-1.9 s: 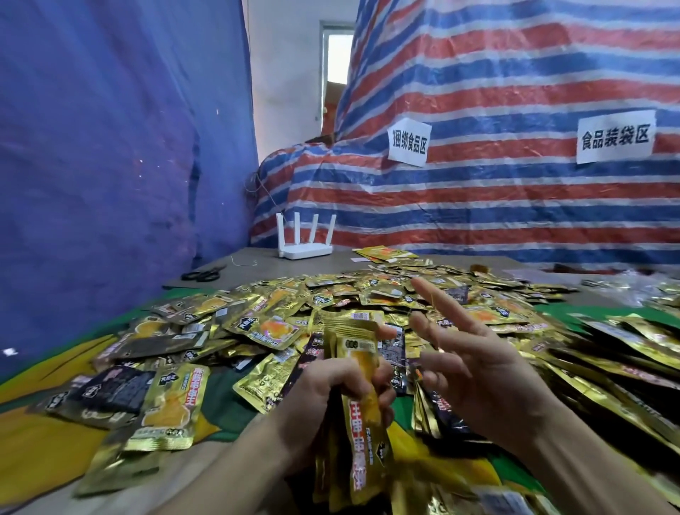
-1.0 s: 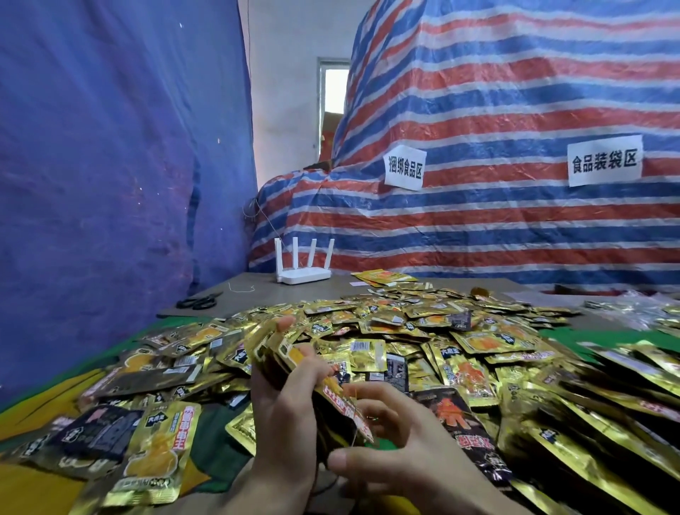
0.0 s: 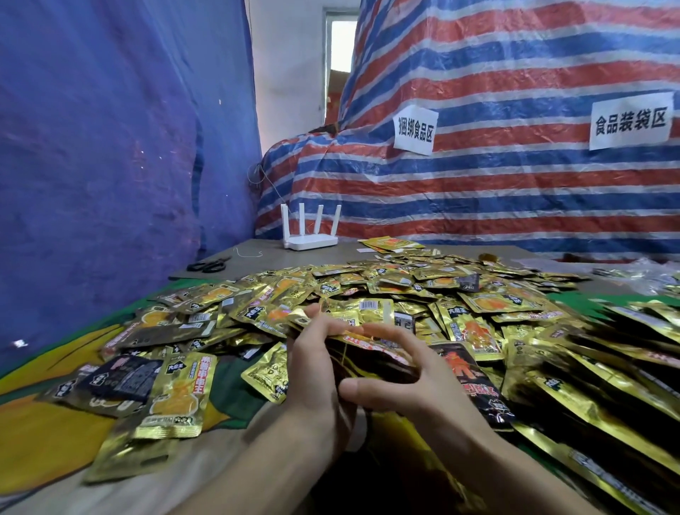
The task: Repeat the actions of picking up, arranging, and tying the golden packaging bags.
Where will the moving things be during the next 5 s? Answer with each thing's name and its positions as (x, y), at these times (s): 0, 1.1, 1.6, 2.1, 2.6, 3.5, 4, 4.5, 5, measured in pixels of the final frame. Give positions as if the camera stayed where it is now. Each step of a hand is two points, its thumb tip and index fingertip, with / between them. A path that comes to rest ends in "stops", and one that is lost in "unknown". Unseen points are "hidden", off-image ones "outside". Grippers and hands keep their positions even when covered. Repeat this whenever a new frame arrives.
bundle of golden snack packets: (363, 355) (373, 371) (393, 352) (572, 258) (667, 319) hidden hidden hidden hidden
yellow rubber band: (344, 356) (375, 365) hidden hidden hidden hidden hidden hidden hidden
left hand: (355, 319)/(353, 299) (370, 306)/(358, 317) (397, 315)/(374, 280) (420, 350)/(402, 310) (401, 328)/(389, 312) (324, 336)/(315, 322) (321, 316)/(316, 325) (356, 339)/(297, 317) (349, 357)/(313, 330)
right hand: (353, 405)/(353, 331) (367, 356)/(346, 372) (384, 392)/(372, 322) (565, 295)/(574, 249) (642, 315)/outside (405, 349)/(426, 323) (408, 373)/(419, 346) (365, 335)/(397, 318) (356, 363)/(385, 345)

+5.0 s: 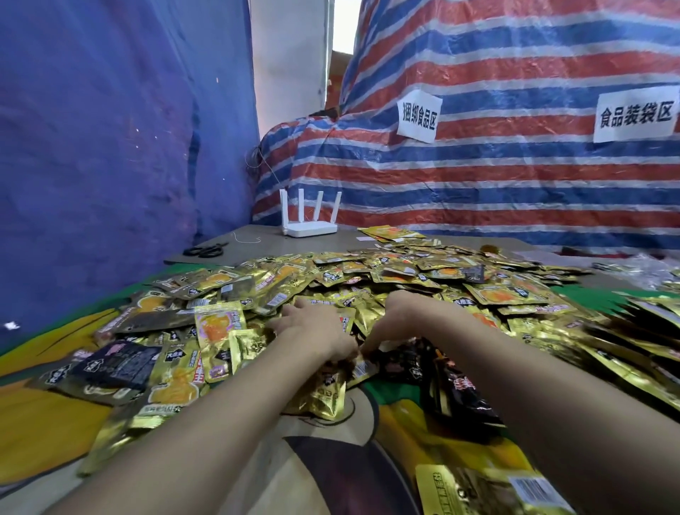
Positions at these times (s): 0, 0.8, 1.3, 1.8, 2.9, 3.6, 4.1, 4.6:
bundle of gold and black snack packets: hidden hidden (336, 328) (327, 329) (353, 320) (321, 295) (343, 309) (365, 340)
left hand: (352, 346)/(316, 318) (302, 290)/(296, 224) (309, 356)/(301, 293) (279, 350)/(296, 323) (305, 336)/(314, 302) (342, 286)/(332, 270) (386, 298)/(329, 244) (400, 362)/(361, 278)
right hand: (360, 352)/(389, 335) (371, 335)/(380, 304) (349, 310)/(390, 308) (357, 318)/(398, 316) (355, 299)/(358, 312) (345, 288)/(323, 273) (367, 276)/(316, 283) (403, 279)/(344, 301)

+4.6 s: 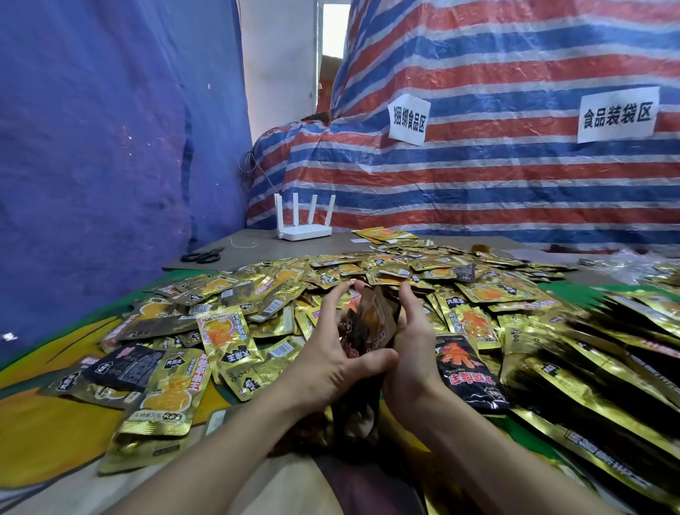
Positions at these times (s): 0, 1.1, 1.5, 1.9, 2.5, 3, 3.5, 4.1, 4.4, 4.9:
bundle of gold and black snack packets: (364, 340) (372, 330) (434, 336) (604, 357) (634, 384) (601, 382) (586, 374) (585, 376) (579, 379) (585, 378)
left hand: (397, 359)/(358, 281) (403, 352)/(390, 279) (441, 374)/(478, 280) (608, 411)/outside (642, 445)/outside (612, 436)/outside (597, 429)/(677, 319) (594, 430)/outside (589, 433)/(672, 325) (597, 437)/outside
right hand: (398, 281)/(344, 304) (368, 324)/(348, 309) (491, 362)/(477, 347) outside outside outside outside outside outside outside

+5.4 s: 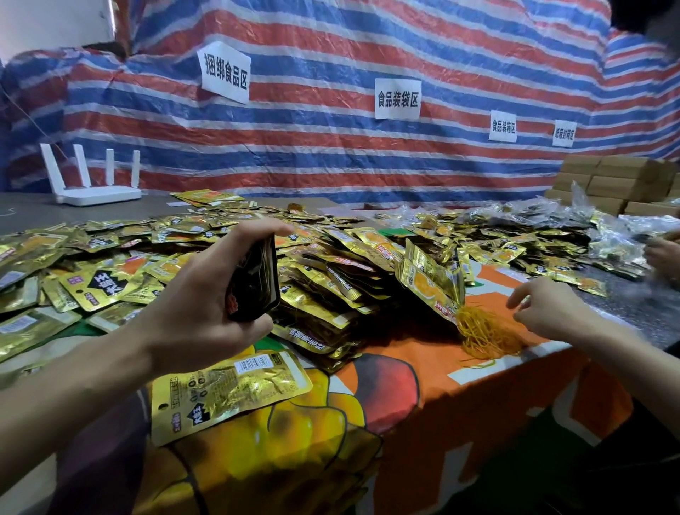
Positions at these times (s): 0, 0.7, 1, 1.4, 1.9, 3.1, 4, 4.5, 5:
bundle of gold and black snack packets: (253, 280) (239, 279) (223, 270) (169, 260) (60, 314) (60, 349) (52, 353) (21, 345) (21, 336)
yellow rubber band: hidden hidden hidden hidden (106, 267) (104, 306) (105, 299) (105, 294) (153, 258)
left hand: (269, 320)/(301, 240) (254, 316)/(286, 233) (238, 306)/(264, 224) (199, 291)/(204, 208) (91, 298)/(114, 253) (80, 317)/(126, 281) (84, 316)/(133, 286) (52, 299)/(112, 273) (33, 295)/(119, 259)
right hand: (525, 314)/(510, 311) (520, 319)/(518, 327) (502, 271)/(505, 261) (300, 233)/(289, 241) (107, 267)/(105, 266) (98, 328)/(84, 321) (113, 284)/(99, 302) (108, 286)/(99, 298) (159, 262)/(134, 232)

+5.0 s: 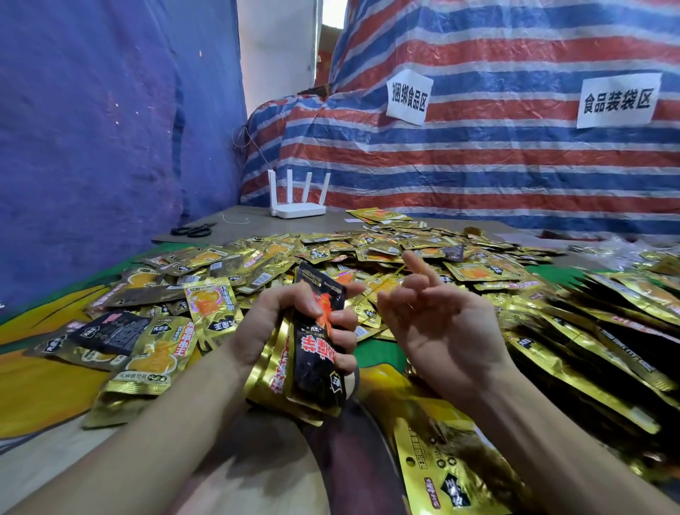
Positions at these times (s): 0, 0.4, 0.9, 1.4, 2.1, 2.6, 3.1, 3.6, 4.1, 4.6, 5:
bundle of gold and black snack packets: (308, 350) (315, 362) (305, 302) (334, 310) (348, 309) (461, 326) hidden hidden hidden hidden hidden
stack of golden snack packets: hidden hidden hidden hidden hidden hidden hidden (336, 299) (334, 289) (306, 254) (337, 263)
yellow rubber band: (409, 289) (384, 317) (324, 315) (324, 309) (344, 311) hidden hidden hidden hidden hidden hidden
left hand: (329, 317)/(376, 285) (344, 342)/(365, 333) (304, 273)/(275, 238) (328, 279)/(329, 268) (348, 259)/(371, 277) (302, 262)/(306, 261) (296, 322)/(306, 292) (319, 285)/(312, 262) (343, 293)/(316, 275) (298, 261)/(303, 259) (322, 277)/(321, 252)
right hand: (411, 293)/(397, 261) (373, 297)/(357, 270) (297, 358)/(312, 290) (320, 347)/(330, 298) (338, 347)/(351, 282) (420, 309)/(461, 275) (334, 312)/(361, 282) (345, 335)/(356, 275) (359, 312)/(355, 295) (361, 277)/(354, 270) (365, 253)/(360, 251)

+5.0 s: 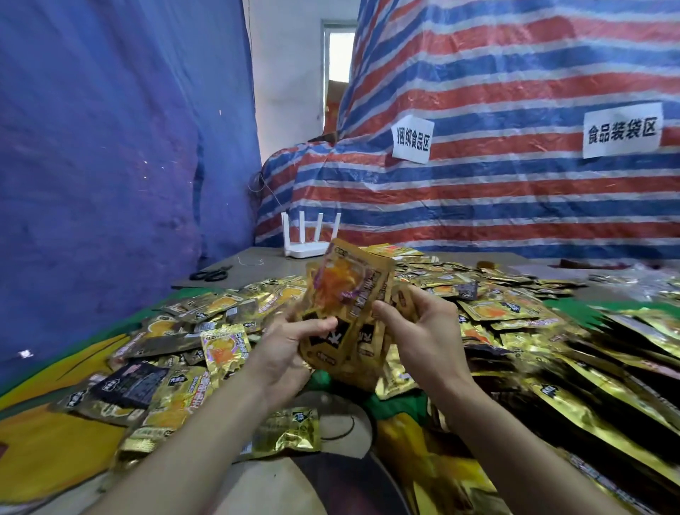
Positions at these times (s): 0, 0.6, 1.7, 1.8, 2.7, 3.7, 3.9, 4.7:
stack of golden snack packets: (348, 310) (365, 337) (344, 345) (344, 347) (353, 360) (355, 355) (357, 353) outside
left hand: (335, 325)/(332, 299) (373, 360)/(352, 326) (338, 340)/(329, 317) (337, 349)/(339, 330) (381, 382)/(367, 322) (369, 368)/(382, 298) (373, 367)/(392, 318) (673, 450)/outside
right hand: (376, 300)/(371, 298) (393, 283)/(379, 292) (360, 328)/(385, 286) (353, 335)/(361, 317) (381, 293)/(327, 320) (351, 313)/(331, 325) (360, 309)/(345, 315) outside

